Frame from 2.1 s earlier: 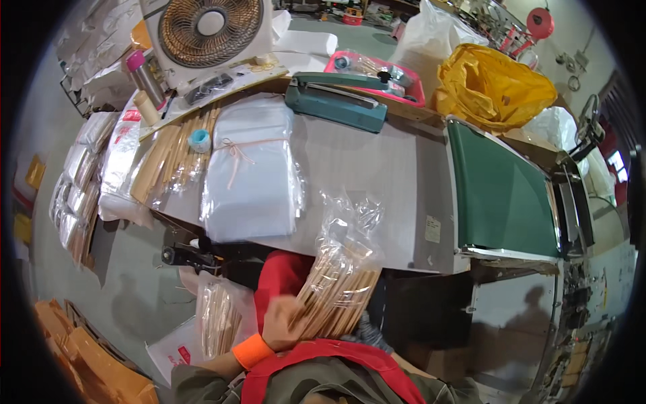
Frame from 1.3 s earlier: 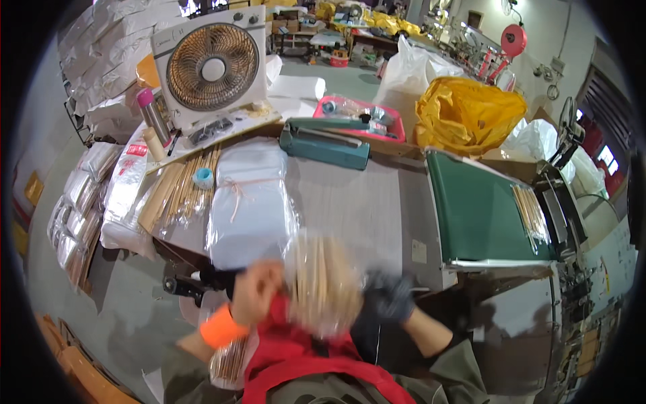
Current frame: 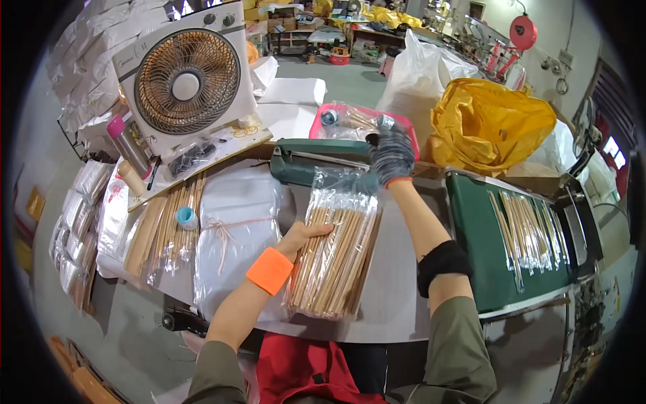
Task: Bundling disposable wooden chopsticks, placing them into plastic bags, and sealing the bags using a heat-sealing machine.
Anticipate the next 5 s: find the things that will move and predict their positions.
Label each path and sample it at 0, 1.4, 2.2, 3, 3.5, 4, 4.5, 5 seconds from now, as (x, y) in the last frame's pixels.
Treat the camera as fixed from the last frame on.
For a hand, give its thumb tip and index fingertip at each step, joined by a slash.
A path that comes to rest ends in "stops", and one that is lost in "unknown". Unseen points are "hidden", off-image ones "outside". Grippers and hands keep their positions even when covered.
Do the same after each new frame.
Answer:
clear bag of wrapped chopsticks: (334, 252) (225, 356) (221, 378) hidden hidden hidden hidden hidden
large printed sack of chopstick packs: hidden outside (229, 390) outside outside outside stops
yellow and black handheld bag stitcher: (185, 321) (185, 321) (185, 321) (185, 321) (196, 346) (122, 360) (127, 362) (129, 381)
teal heat sealer: (323, 165) (312, 173) stops
left hand: (329, 227)/(333, 226) outside outside (170, 399)/(163, 397) (153, 381)/(149, 378) (157, 382)/(152, 380) (158, 396)/(155, 393) outside
right hand: (371, 143)/(375, 138) (256, 345)/(241, 321) (223, 337)/(221, 332) (172, 374)/(169, 369) (197, 329)/(191, 329) (129, 368)/(122, 361) (128, 368)/(125, 364) (126, 385)/(124, 385)

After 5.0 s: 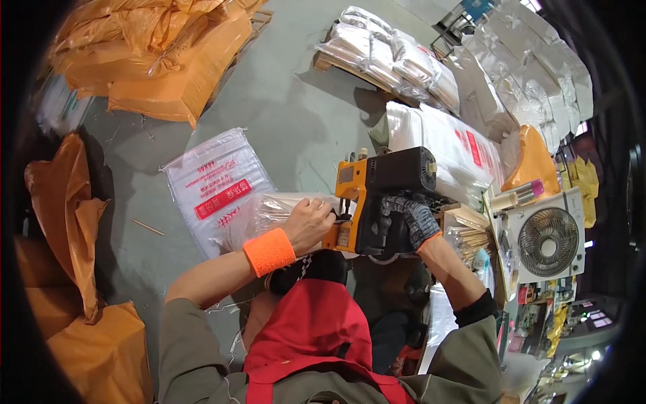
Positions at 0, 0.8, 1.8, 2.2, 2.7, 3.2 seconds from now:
large printed sack of chopstick packs: (271, 219) (257, 245) (275, 241) (298, 227) (279, 249) (328, 134)
yellow and black handheld bag stitcher: (381, 197) (331, 188) (256, 170) (384, 193) (364, 229) (372, 233)
left hand: (323, 221)/(321, 220) (253, 226)/(248, 223) (222, 224)/(226, 214) (223, 218)/(228, 222) (232, 282)/(227, 299) (305, 79)/(284, 90)
right hand: (389, 201)/(387, 197) (336, 191)/(334, 187) (257, 176)/(256, 186) (380, 205)/(388, 186) (359, 253)/(369, 233) (367, 177)/(362, 173)

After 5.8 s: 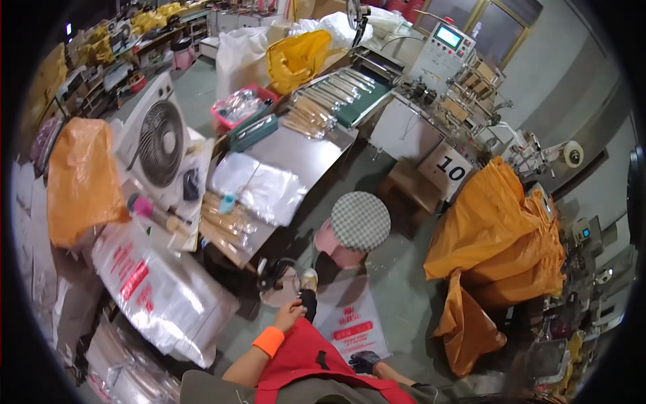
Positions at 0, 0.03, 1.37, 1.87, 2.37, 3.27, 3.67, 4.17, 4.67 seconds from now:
bundle of wrapped chopsticks: (308, 119) (308, 119) (320, 100) (323, 144) (317, 136) (353, 166) (351, 172) (350, 176) (351, 183)
left hand: (302, 307)/(301, 300) (303, 300)/(304, 295) (323, 129)/(303, 125) (307, 146)/(286, 147) (304, 144)/(286, 144) (348, 176)/(323, 178) (336, 181)/(325, 183) (347, 177)/(325, 178) (333, 185)/(323, 184)
right hand: (352, 357)/(352, 361) (355, 348)/(355, 352) (328, 143)/(324, 140) (338, 95)/(333, 92) (321, 115)/(316, 108) (352, 176)/(342, 173) (338, 161)/(330, 158) (345, 161)/(331, 160) (336, 174)/(328, 174)

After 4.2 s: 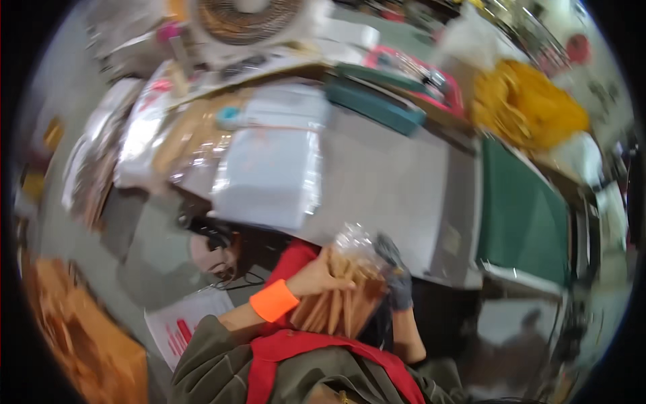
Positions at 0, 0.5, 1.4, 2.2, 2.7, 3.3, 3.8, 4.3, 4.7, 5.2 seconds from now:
teal heat sealer: (376, 100) (376, 100) (376, 100) (376, 100) (376, 100) (376, 100) (376, 100) (389, 98) (396, 100) (400, 102)
bundle of wrapped chopsticks: (341, 293) (340, 301) (336, 306) (336, 288) (391, 196) (411, 229) (376, 185) (370, 146) (388, 150) (356, 153)
clear plastic bag: hidden hidden (335, 210) (343, 257) (387, 188) (399, 208) (377, 172) (369, 142) (387, 146) (358, 147)
left hand: (356, 288)/(348, 246) (325, 264)/(322, 242) (334, 245)/(333, 249) (295, 298)/(298, 295) (334, 175)/(346, 171) (369, 156)/(364, 149) (377, 162)/(375, 149) (374, 115)/(377, 120) (405, 140)/(406, 118) (364, 158)/(373, 144)
right hand: (388, 271)/(386, 241) (357, 263)/(353, 247) (337, 251)/(338, 238) (355, 312)/(355, 303) (413, 211)/(418, 198) (469, 198)/(488, 174) (409, 106)/(409, 102) (418, 96)/(419, 91) (427, 105)/(431, 94) (464, 147)/(468, 136)

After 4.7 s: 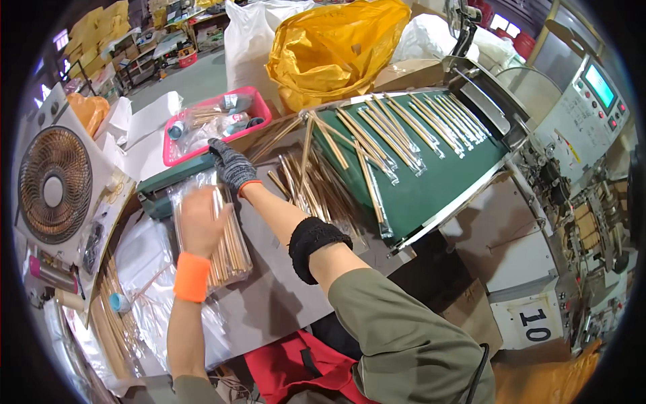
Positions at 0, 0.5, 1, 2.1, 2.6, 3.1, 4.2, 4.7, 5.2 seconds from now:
bundle of wrapped chopsticks: (214, 239) (201, 260) (196, 278) stops
clear plastic bag: (212, 234) (198, 251) (193, 270) stops
wrapped pair of chopsticks: hidden hidden hidden hidden (288, 373) (288, 346) (241, 291) (255, 277) (385, 332)
wrapped pair of chopsticks: hidden (276, 152) (254, 166) (198, 180) (282, 282) (247, 227) (261, 141) (249, 251) (418, 287)
left hand: (220, 213)/(204, 192) (211, 254)/(206, 236) (222, 260)/(218, 246) outside (283, 367)/(285, 356) (290, 352)/(292, 348) (240, 282)/(242, 275) (260, 267)/(266, 269) (382, 346)/(382, 348)
right hand: (215, 155)/(210, 141) (283, 147)/(280, 133) (268, 150)/(269, 148) (243, 172)/(226, 150) (300, 346)/(292, 345) (264, 277)/(258, 280) (267, 164)/(254, 171) (280, 308)/(279, 309) (443, 263)/(438, 260)

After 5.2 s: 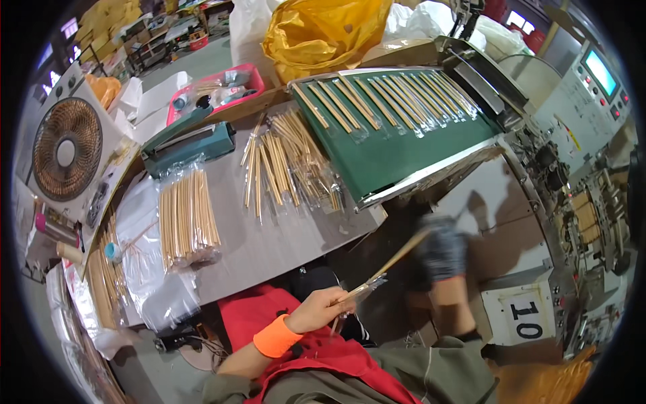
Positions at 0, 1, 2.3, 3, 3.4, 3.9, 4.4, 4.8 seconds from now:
loose bunch of wrapped chopsticks: (286, 164) (286, 164) (286, 164) (269, 169) (265, 174) (249, 181) (269, 161) (269, 169)
wrapped pair of chopsticks: (358, 293) (242, 166) (212, 165) (212, 165) hidden hidden hidden hidden
left hand: (351, 306)/(352, 309) (238, 144)/(248, 146) (122, 287)/(122, 288) (221, 204)/(213, 188) (257, 192)/(244, 178) (253, 198)/(228, 183) (252, 195)/(234, 174) (253, 162)/(242, 145)
right hand: (429, 232)/(423, 228) (261, 64)/(254, 57) (222, 130)/(225, 106) (283, 153)/(297, 128) (266, 178)/(280, 158) (265, 115)/(258, 112) (297, 33)/(292, 14) (395, 84)/(405, 80)

